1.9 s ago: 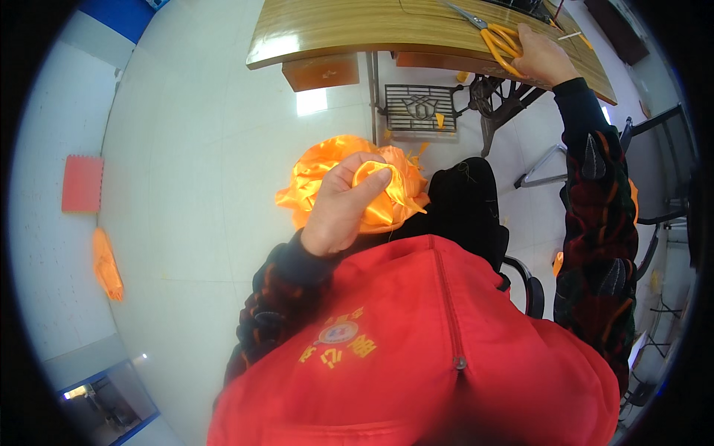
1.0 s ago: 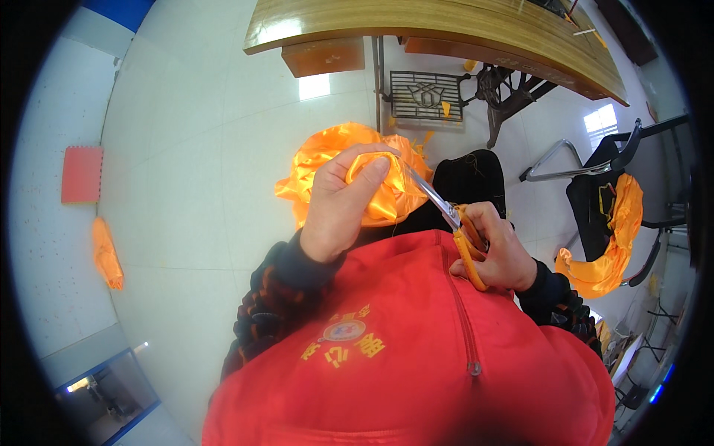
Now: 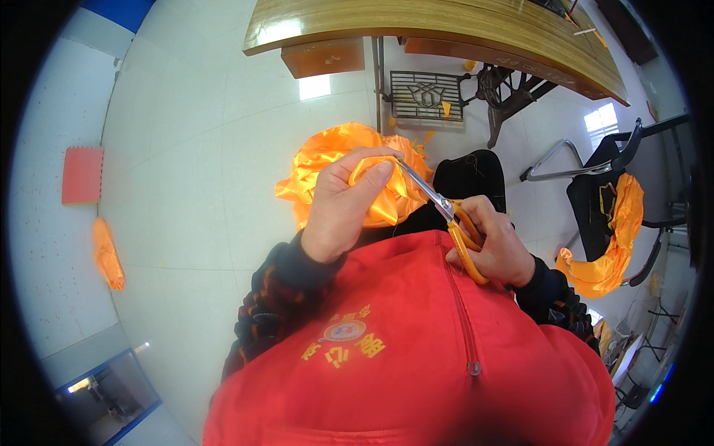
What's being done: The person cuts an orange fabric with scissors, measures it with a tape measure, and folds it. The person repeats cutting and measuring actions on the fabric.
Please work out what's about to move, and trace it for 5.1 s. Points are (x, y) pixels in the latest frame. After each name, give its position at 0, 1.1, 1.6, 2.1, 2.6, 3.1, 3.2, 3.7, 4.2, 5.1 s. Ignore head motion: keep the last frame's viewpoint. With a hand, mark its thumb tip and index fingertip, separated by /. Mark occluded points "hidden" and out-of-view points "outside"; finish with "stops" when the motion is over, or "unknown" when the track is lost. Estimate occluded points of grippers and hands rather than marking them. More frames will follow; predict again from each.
orange-handled scissors: (453, 219) (491, 8) (503, 15) stops
orange satin fabric garment: (351, 173) (349, 173) (349, 168) (367, 182) (355, 180) (361, 179) (360, 179) (357, 183) (423, 180) (450, 171)
left hand: (386, 167)/(398, 154) (370, 158)/(385, 149) (377, 156)/(400, 154) (348, 171)/(364, 160) (322, 156)/(350, 147) (313, 186)/(303, 166) (314, 187)/(312, 177) (410, 228)/(424, 200) (379, 169)/(377, 154) (448, 204)/(453, 169)
right hand: (446, 258)/(462, 215) (497, 15)/(511, 7) (400, 149)/(405, 142) (438, 130)/(437, 138) (402, 171)/(391, 143) (506, 99)/(507, 92) (487, 110)/(496, 99) (428, 199)/(414, 183) (529, 149)/(503, 144) (540, 150)/(523, 146)

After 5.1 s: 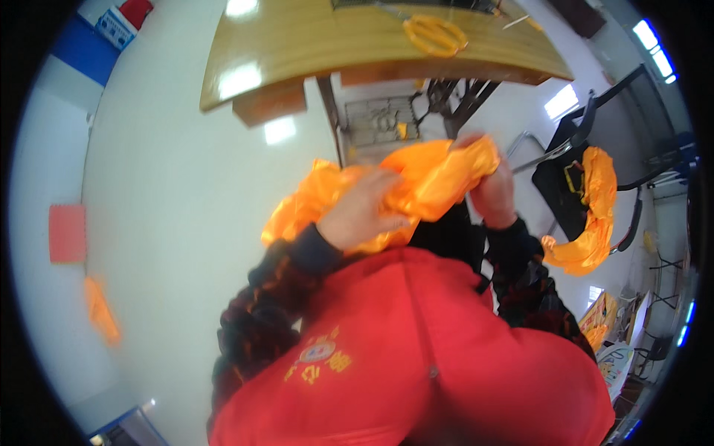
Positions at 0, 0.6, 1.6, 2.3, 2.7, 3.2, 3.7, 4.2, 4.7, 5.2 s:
orange satin fabric garment: (396, 187) (353, 199) (208, 244) (317, 225) (338, 217) (410, 187) (426, 181) (448, 172) (429, 171) (450, 178)
yellow tape measure: (575, 178) (575, 178) (575, 178) (575, 178) (575, 178) (575, 178) (575, 178) (575, 178) (576, 174) (594, 171)
left hand: (402, 218)/(401, 186) (300, 190)/(311, 176) unknown
right hand: (477, 148)/(459, 148) (476, 154)/(472, 136) (477, 185)/(472, 178) unknown

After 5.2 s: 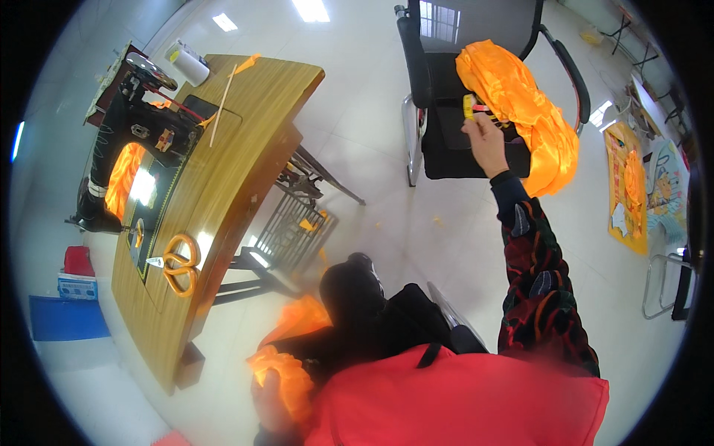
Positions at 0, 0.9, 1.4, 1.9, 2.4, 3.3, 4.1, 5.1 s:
orange satin fabric garment: (284, 374) (266, 397) (244, 408) (247, 409) (246, 411) (261, 423) (254, 413) (264, 408)
yellow tape measure: (472, 107) (264, 397) (239, 409) (238, 411) (235, 404) (278, 381) (297, 380) (273, 362)
left hand: (273, 374)/(283, 364) (207, 388)/(227, 395) (188, 412)/(197, 412) (192, 414)/(200, 413) (193, 413)/(200, 402) (258, 415)/(267, 418) (305, 404)/(304, 404) (286, 412)/(272, 400)
right hand: (467, 122)/(470, 124) (312, 388)/(319, 381) (310, 378)/(317, 373) (312, 374)/(320, 371) (302, 369)/(312, 367) (360, 256)/(344, 254) (342, 352)/(318, 339) (304, 368)/(304, 370)

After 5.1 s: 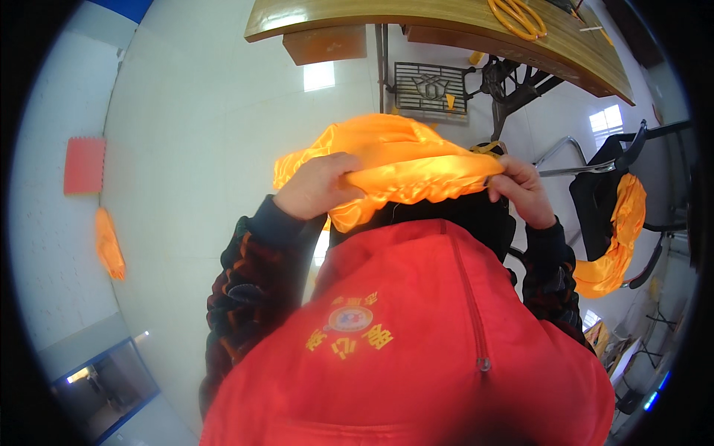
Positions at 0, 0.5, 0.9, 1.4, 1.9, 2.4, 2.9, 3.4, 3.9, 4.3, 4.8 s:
orange satin fabric garment: (388, 165) (394, 161) (389, 161) (384, 166) (393, 165) (394, 162) (368, 152) (360, 156) (368, 152) (319, 93) (152, 115)
yellow tape measure: (486, 147) (486, 147) (486, 147) hidden hidden hidden (443, 189) (400, 183) (396, 181) (332, 111) (235, 148)
left hand: (357, 195)/(361, 168) (334, 198)/(327, 189) (346, 189)/(336, 190) (382, 226)/(384, 218) (366, 179)/(351, 180) (359, 159)/(364, 167) (379, 176)/(394, 174) (396, 194)/(406, 192) (384, 177)/(394, 180) (211, 60)/(246, 33) unknown
right hand: (493, 179)/(486, 180) (521, 175)/(514, 175) (522, 173)/(516, 174) (535, 172)/(527, 167) (536, 175)/(528, 171) (531, 170)/(524, 169) (454, 194)/(452, 196) (408, 186)/(413, 192) (411, 188)/(416, 185) (434, 172)/(422, 141) (431, 167)/(419, 164)

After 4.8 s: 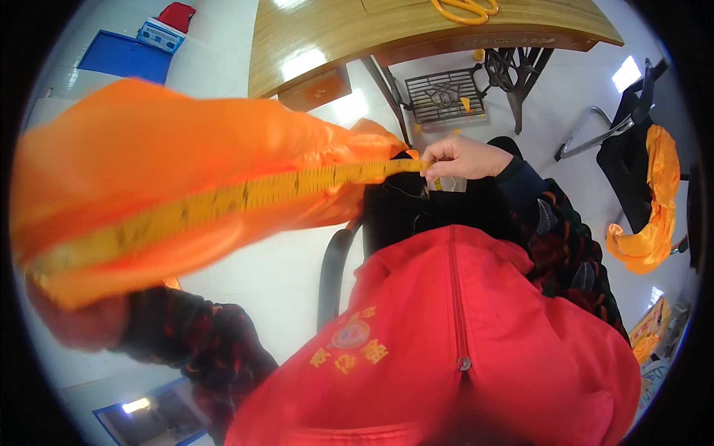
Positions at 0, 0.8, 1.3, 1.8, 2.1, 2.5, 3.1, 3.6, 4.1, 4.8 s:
orange satin fabric garment: (190, 178) (198, 315) (355, 243) (381, 188) (381, 180) (367, 183) (370, 185) (370, 186) (377, 189) (395, 188)
yellow tape measure: (240, 196) (282, 375) (294, 257) (306, 189) (314, 190) (330, 192) (328, 194) (385, 152) (378, 186) (398, 199)
left hand: (67, 245)/(42, 234) (91, 317)/(67, 272) (91, 303)/(76, 255) (190, 165)/(206, 145) (206, 161)/(224, 142) (213, 160)/(229, 143) (215, 164)/(231, 146) (218, 186)/(234, 169) (224, 225)/(236, 215) (247, 222)/(262, 212)
right hand: (432, 176)/(423, 175) (353, 183)/(342, 180) (598, 107)/(590, 105) (533, 169)/(533, 160) (531, 170)/(530, 153) (440, 216)/(428, 201) (424, 224)/(429, 218) (522, 135)/(524, 136) (482, 139)/(480, 130) (513, 183)/(520, 188)

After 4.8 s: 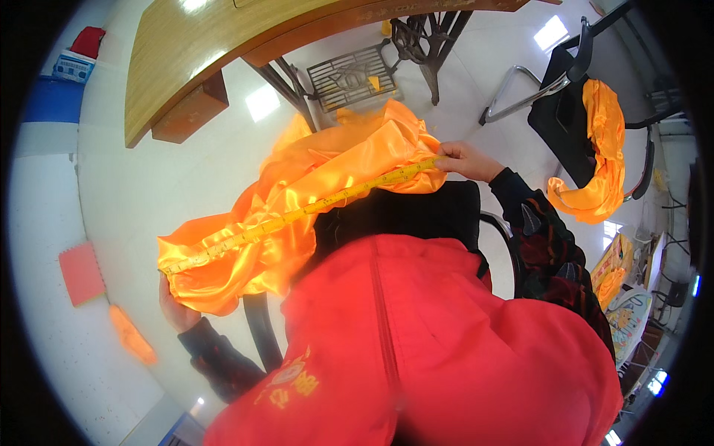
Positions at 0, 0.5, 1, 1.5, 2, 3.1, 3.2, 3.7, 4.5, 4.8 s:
orange satin fabric garment: (299, 201) (304, 199) (310, 194) (315, 192) (315, 191) (330, 172) (334, 173) (335, 170) (327, 165) (329, 164)
yellow tape measure: (307, 210) (309, 205) (314, 197) (320, 200) (325, 209) (588, 114) (588, 119) (573, 139) (485, 127) (606, 22)
left hand: (163, 271)/(174, 255) (176, 267)/(186, 255) (186, 261)/(197, 250) (192, 264)/(201, 255) (195, 267)/(202, 259) (199, 224)/(215, 208) (206, 215)/(227, 198) (231, 205)/(259, 191) (260, 204)/(271, 194) (274, 201)/(284, 196)

